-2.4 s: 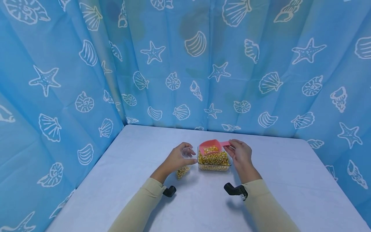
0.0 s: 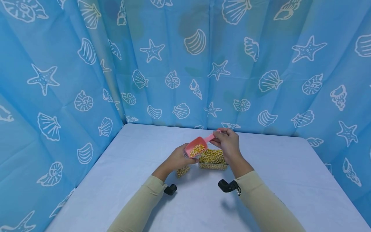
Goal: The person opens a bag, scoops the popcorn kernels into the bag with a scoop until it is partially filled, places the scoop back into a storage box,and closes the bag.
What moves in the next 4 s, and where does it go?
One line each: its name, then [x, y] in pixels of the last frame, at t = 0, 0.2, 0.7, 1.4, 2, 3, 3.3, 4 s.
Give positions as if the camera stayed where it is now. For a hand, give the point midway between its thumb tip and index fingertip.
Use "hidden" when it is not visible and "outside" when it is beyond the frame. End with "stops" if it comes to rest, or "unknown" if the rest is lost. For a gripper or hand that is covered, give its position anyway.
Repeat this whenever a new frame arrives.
pink plastic scoop: [198, 146] [198, 146] [198, 146] [198, 146] [196, 145] [210, 140] [220, 143] [226, 149]
right hand: [217, 129] [217, 129] [217, 129] [216, 128] [214, 127] [229, 125] [238, 128] [241, 132]

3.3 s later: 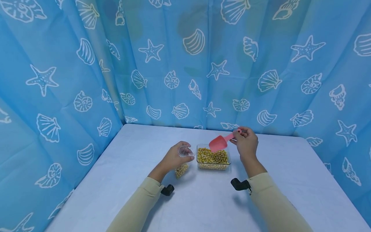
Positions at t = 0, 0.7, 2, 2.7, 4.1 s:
pink plastic scoop: [220, 143] [225, 149] [215, 149] [211, 150] [209, 145]
right hand: [237, 128] [240, 132] [234, 138] [229, 140] [231, 134]

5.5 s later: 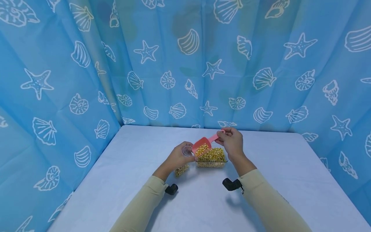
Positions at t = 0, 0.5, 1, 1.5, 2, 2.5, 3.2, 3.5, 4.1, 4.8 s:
pink plastic scoop: [203, 146] [202, 145] [201, 145] [201, 144] [200, 143] [203, 141] [218, 144] [214, 145] [210, 147] [208, 148]
right hand: [221, 129] [219, 129] [219, 129] [218, 127] [217, 127] [222, 124] [234, 130] [229, 132] [227, 135] [226, 138]

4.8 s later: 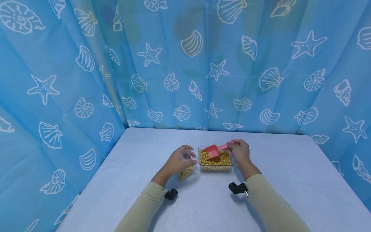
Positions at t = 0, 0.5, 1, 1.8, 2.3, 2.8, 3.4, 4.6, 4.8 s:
pink plastic scoop: [213, 151] [216, 150] [216, 148] [211, 148] [210, 149] [208, 149] [207, 149] [203, 148] [202, 148]
right hand: [231, 140] [235, 141] [236, 141] [232, 136] [229, 134] [226, 133] [223, 132] [218, 129] [217, 129]

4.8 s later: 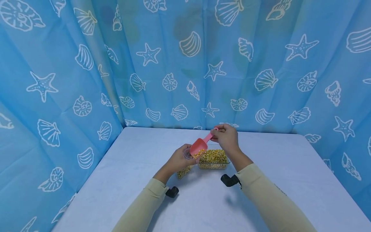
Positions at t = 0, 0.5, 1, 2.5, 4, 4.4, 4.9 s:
pink plastic scoop: [200, 146] [198, 146] [197, 146] [226, 149] [215, 153] stops
right hand: [215, 128] [213, 127] [212, 126] [241, 133] [231, 140] stops

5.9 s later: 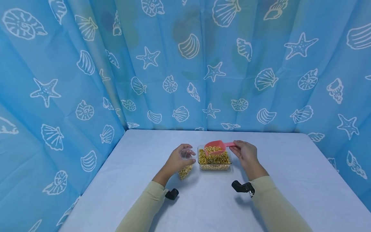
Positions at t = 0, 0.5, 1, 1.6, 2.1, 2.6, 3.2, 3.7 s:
pink plastic scoop: [216, 148] [212, 146] [209, 148] [207, 149] [206, 149] stops
right hand: [237, 139] [232, 136] [229, 136] [227, 134] [225, 133] [224, 132] stops

